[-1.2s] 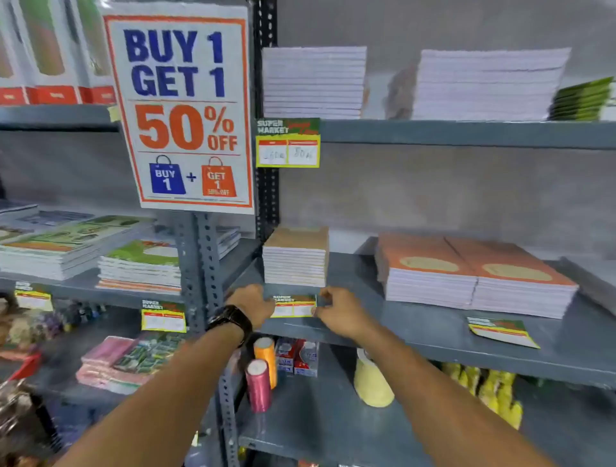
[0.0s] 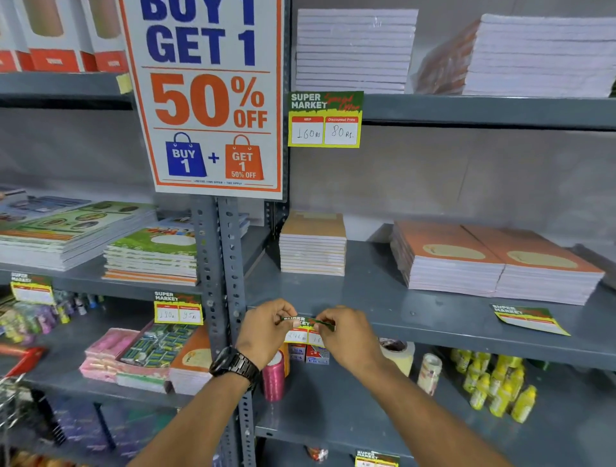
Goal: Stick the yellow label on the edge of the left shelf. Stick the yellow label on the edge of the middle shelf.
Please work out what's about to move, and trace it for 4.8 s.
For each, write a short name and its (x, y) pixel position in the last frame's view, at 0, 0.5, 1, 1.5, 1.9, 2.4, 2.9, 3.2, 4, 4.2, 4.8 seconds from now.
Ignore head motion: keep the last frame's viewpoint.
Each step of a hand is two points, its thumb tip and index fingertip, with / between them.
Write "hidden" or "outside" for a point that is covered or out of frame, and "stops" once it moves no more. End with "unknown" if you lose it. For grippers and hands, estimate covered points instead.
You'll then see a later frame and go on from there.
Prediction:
yellow and green price label: (529, 319) (529, 319) (529, 319) (529, 319) (529, 319) (534, 319) (553, 341) (541, 360) (527, 355) (522, 352) (538, 357)
left hand: (297, 323)/(295, 319) (296, 318)/(296, 316) (311, 370)/(309, 332) (321, 367)/(311, 323) (366, 347)/(362, 311) (522, 312)/(496, 301) (545, 333)/(531, 337) (535, 357)/(526, 356) (530, 350)/(508, 333) (517, 350)/(502, 332) (544, 348)/(525, 324)
right hand: (319, 322)/(315, 319) (316, 317)/(322, 317) (324, 320)/(327, 317) (335, 318)/(329, 318) (424, 308)/(420, 304) (547, 320)/(549, 307) (563, 335)/(557, 327) (560, 361)/(556, 358) (568, 360)/(557, 339) (558, 395)/(527, 362) (607, 381)/(583, 352)

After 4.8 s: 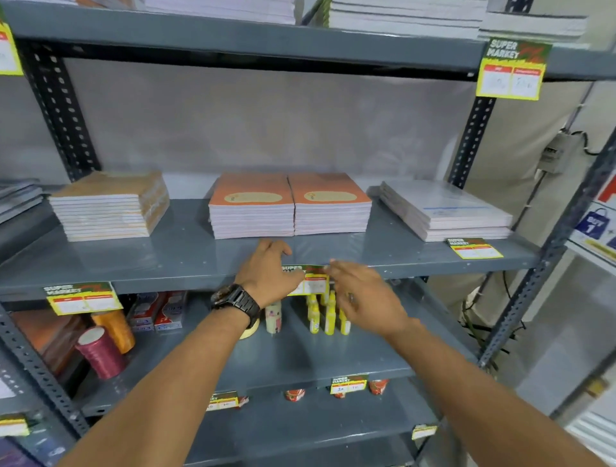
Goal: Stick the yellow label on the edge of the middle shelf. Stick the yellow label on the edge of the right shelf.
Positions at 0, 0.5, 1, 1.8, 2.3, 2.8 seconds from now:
yellow and green price label: (474, 248) (454, 249) (448, 251) (451, 277) (456, 274) (448, 277)
left hand: (298, 272)/(291, 254) (422, 249)/(411, 243) (464, 242)/(452, 230) (477, 265)/(473, 265) (492, 270)/(475, 256) (473, 270)/(469, 258)
right hand: (340, 288)/(327, 268) (489, 247)/(484, 245) (483, 248)/(483, 239) (495, 269)/(494, 266) (492, 271)/(494, 259) (497, 268)/(494, 257)

